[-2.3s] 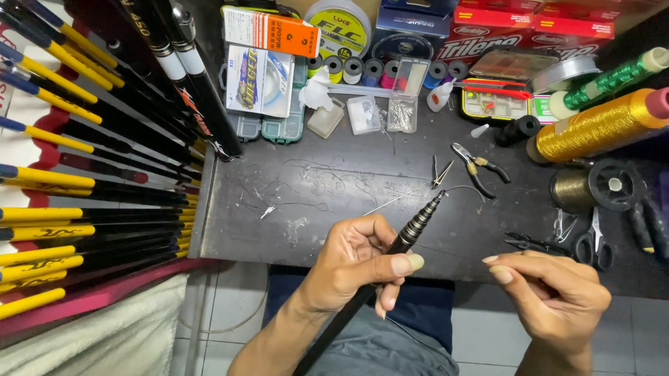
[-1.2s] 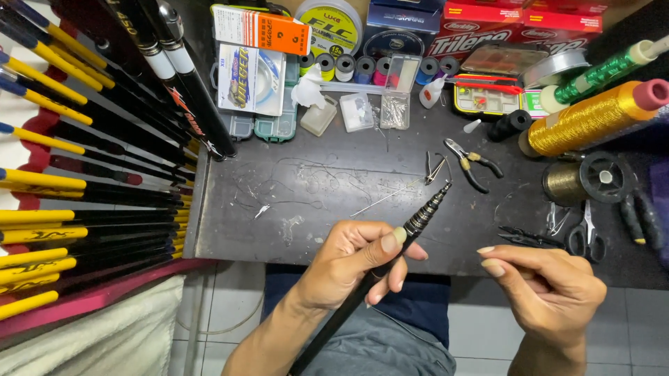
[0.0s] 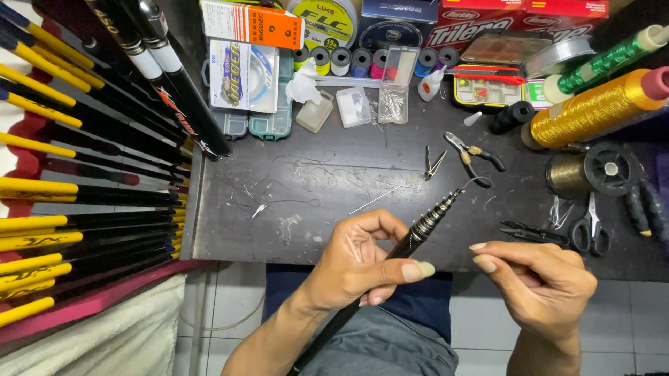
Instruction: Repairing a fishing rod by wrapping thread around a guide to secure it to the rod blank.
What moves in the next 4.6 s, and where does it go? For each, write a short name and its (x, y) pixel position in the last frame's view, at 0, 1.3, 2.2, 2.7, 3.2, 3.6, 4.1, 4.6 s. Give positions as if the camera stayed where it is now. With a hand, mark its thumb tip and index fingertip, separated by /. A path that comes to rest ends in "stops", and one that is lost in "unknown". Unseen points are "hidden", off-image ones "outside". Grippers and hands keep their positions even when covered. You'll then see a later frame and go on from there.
left hand: (419, 268)/(405, 251) (412, 258)/(422, 249) (414, 256)/(398, 256) (410, 263)/(411, 248) (412, 260)/(420, 249) (410, 244)/(433, 262) (409, 249)/(423, 261) (416, 256)/(420, 267)
right hand: (479, 253)/(482, 247) (484, 248)/(487, 242) (491, 247)/(493, 245) (492, 247)/(496, 243) (485, 248)/(490, 247) (478, 248)/(484, 246) (488, 248)/(492, 246) (482, 250)/(489, 247)

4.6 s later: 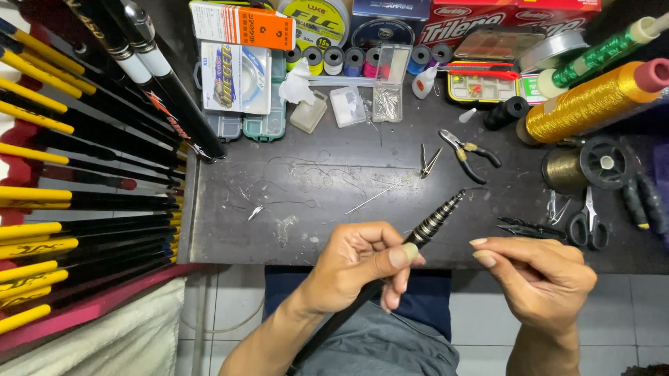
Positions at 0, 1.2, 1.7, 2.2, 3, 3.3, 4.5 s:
black telescopic fishing rod: (380, 277) (392, 274) (393, 274) (392, 274) (358, 265) (362, 266) (371, 272)
left hand: (409, 256)/(414, 267) (425, 257)/(426, 270) (432, 256)/(423, 227) (429, 248)/(429, 227) (383, 240)/(381, 223) (386, 238)/(385, 221) (398, 242)/(396, 225)
right hand: (478, 248)/(484, 245) (469, 248)/(476, 245) (470, 246)/(475, 240) (466, 244)/(471, 242) (666, 279)/outside outside (438, 244)/(439, 245)

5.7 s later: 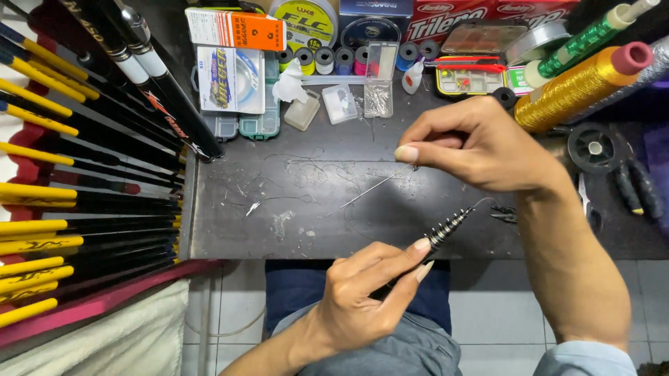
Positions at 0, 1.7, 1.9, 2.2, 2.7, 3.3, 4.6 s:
black telescopic fishing rod: (387, 287) (339, 255) (339, 254) (336, 243) (335, 218) (335, 209) (363, 239)
left hand: (423, 267)/(425, 245) (365, 225)/(360, 209) (367, 227)/(360, 210) (364, 215)/(356, 195) (355, 200)/(349, 177) (357, 187)/(352, 169) (387, 205)/(387, 189)

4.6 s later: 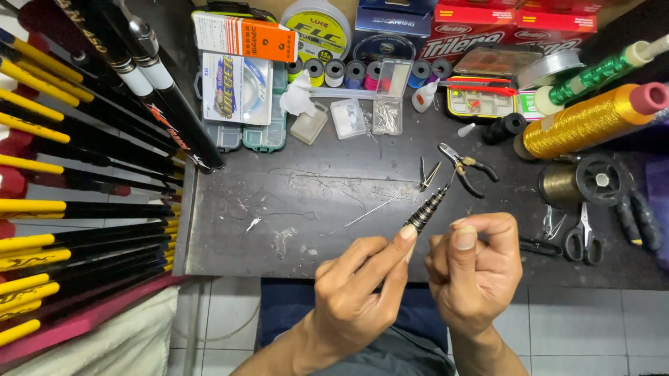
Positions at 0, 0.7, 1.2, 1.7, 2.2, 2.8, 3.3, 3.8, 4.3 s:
black telescopic fishing rod: (380, 280) (395, 270) (393, 268) (390, 266) (390, 273) stops
left hand: (405, 243)/(409, 230) (425, 253)/(420, 226) (421, 256)/(411, 199) (415, 245)/(417, 257) (430, 263)/(402, 257) (424, 266)/(421, 250) (410, 234)/(426, 255) (411, 234)/(434, 258) (420, 243)/(434, 260)
right hand: (463, 234)/(458, 234) (478, 246)/(487, 188) (489, 240)/(496, 176) (493, 239)/(500, 170) (492, 244)/(501, 174) (496, 240)/(511, 174) (498, 234)/(515, 173) (495, 235)/(511, 176) (483, 236)/(499, 182)

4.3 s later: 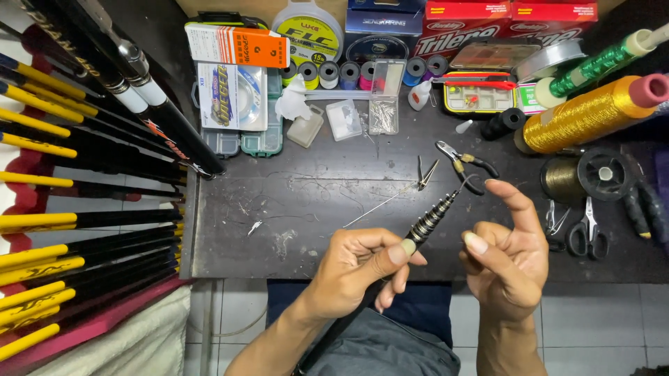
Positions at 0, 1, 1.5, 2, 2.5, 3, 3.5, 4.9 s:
black telescopic fishing rod: (379, 279) (346, 289) (344, 289) (339, 285) (339, 281) (334, 283) (336, 283) (339, 301)
left hand: (407, 248)/(423, 264) (388, 237)/(380, 281) (387, 235)/(381, 278) (377, 234)/(383, 267) (381, 232)/(384, 270) (380, 234)/(383, 267) (377, 230)/(384, 263) (401, 225)/(399, 280)
right hand: (473, 239)/(490, 183) (578, 255)/(567, 235) unknown

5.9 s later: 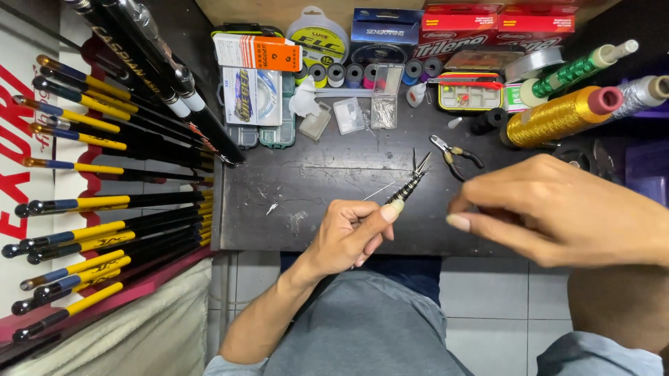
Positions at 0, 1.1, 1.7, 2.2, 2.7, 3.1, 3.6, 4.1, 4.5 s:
black telescopic fishing rod: (345, 259) (320, 249) (338, 256) (328, 246) (311, 239) (295, 235) (267, 235) (279, 247) (321, 256)
left hand: (394, 210)/(385, 244) (351, 198)/(358, 236) (372, 203)/(378, 245) (354, 192)/(367, 225) (328, 187)/(343, 228) (307, 185)/(326, 223) (272, 186)/(300, 225) (294, 194)/(315, 232) (351, 206)/(363, 247)
right hand: (455, 223)/(473, 224) (541, 228)/(536, 228) (427, 220)/(417, 178) (433, 206)/(426, 217) (510, 180)/(500, 183) (514, 175)/(508, 175) (521, 167)/(515, 171) (506, 157)/(505, 146) (411, 222)/(371, 166)

